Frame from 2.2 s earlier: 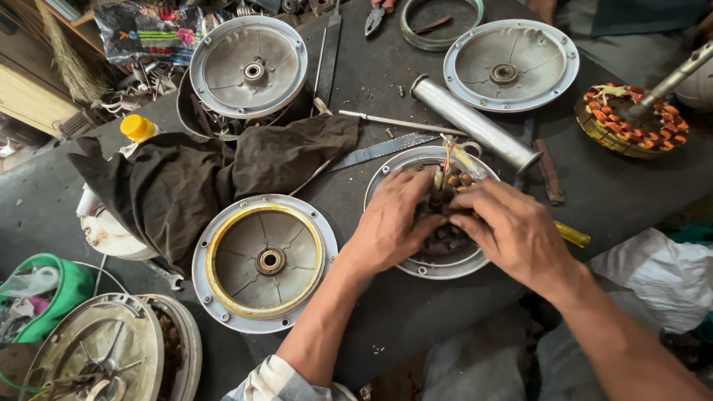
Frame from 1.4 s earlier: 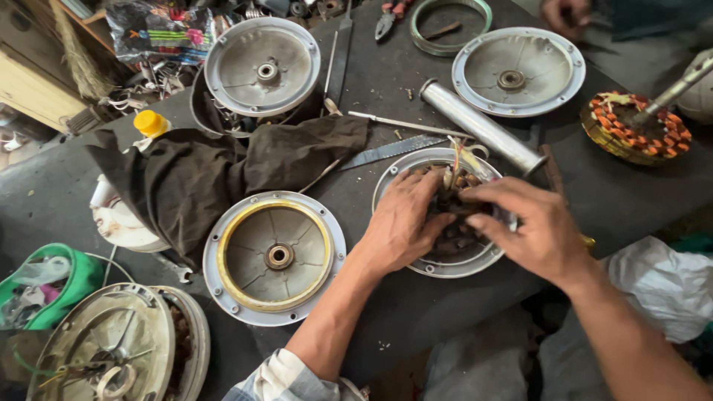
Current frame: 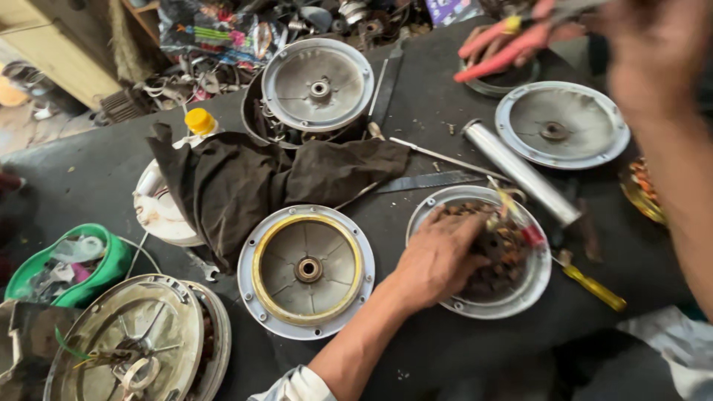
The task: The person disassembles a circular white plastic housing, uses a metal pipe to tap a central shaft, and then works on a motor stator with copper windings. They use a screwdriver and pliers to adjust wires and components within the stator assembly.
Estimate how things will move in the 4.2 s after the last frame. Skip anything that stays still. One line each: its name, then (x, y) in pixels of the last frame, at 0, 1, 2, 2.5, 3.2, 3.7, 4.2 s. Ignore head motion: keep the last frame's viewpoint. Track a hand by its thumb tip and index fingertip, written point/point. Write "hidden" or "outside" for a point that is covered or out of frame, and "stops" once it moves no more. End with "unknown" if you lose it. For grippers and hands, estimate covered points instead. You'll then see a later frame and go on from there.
red-handled pliers: (533, 31) outside outside (564, 330) (556, 312) stops
left hand: (483, 264)/(488, 215) (485, 263)/(483, 214) (492, 263)/(493, 207) (495, 262)/(496, 204) stops
right hand: (612, 4)/outside outside outside (591, 386)/(548, 328) (563, 341)/(539, 299) (562, 331)/(543, 315) (563, 346)/(544, 327)

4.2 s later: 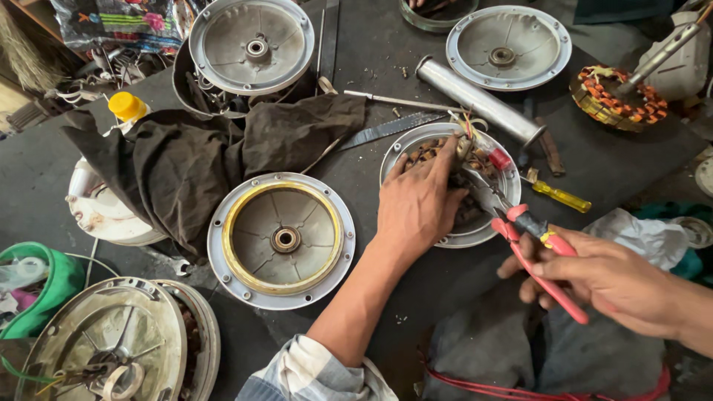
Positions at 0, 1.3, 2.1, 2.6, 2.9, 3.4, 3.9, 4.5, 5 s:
red-handled pliers: (521, 226) (566, 170) (560, 177) (549, 182) (554, 177) (572, 156) (540, 127) (498, 122) (498, 122)
left hand: (461, 195)/(452, 131) (463, 212)/(452, 138) (464, 212)/(452, 139) (464, 212)/(450, 136) (449, 203)/(455, 141) (467, 161)/(473, 104) (475, 144)/(481, 90) (474, 147)/(472, 88) (470, 147)/(471, 88)
right hand: (535, 259)/(516, 248) (601, 222)/(567, 171) (595, 214)/(568, 194) (571, 230)/(546, 208) (582, 219)/(551, 194) (583, 194)/(574, 162) (539, 160)/(562, 121) (456, 194)/(472, 172) (461, 199)/(469, 172)

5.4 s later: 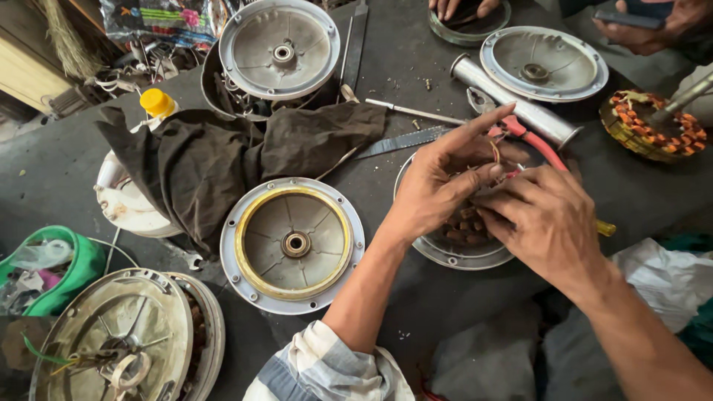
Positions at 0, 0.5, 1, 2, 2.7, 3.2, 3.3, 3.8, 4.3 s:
wooden drawer: hidden hidden hidden hidden hidden (548, 335) (551, 352) stops
left hand: (500, 174)/(504, 113) (497, 178)/(507, 124) (492, 173)/(496, 121) (502, 188)/(511, 125) (506, 172)/(516, 161) (480, 170)/(484, 158) unknown
right hand: (487, 221)/(483, 201) (493, 219)/(482, 201) (499, 218)/(487, 205) (509, 223)/(486, 215) (508, 363)/(512, 332) outside/(543, 381) outside (546, 342)/(553, 323) (547, 340)/(541, 315)

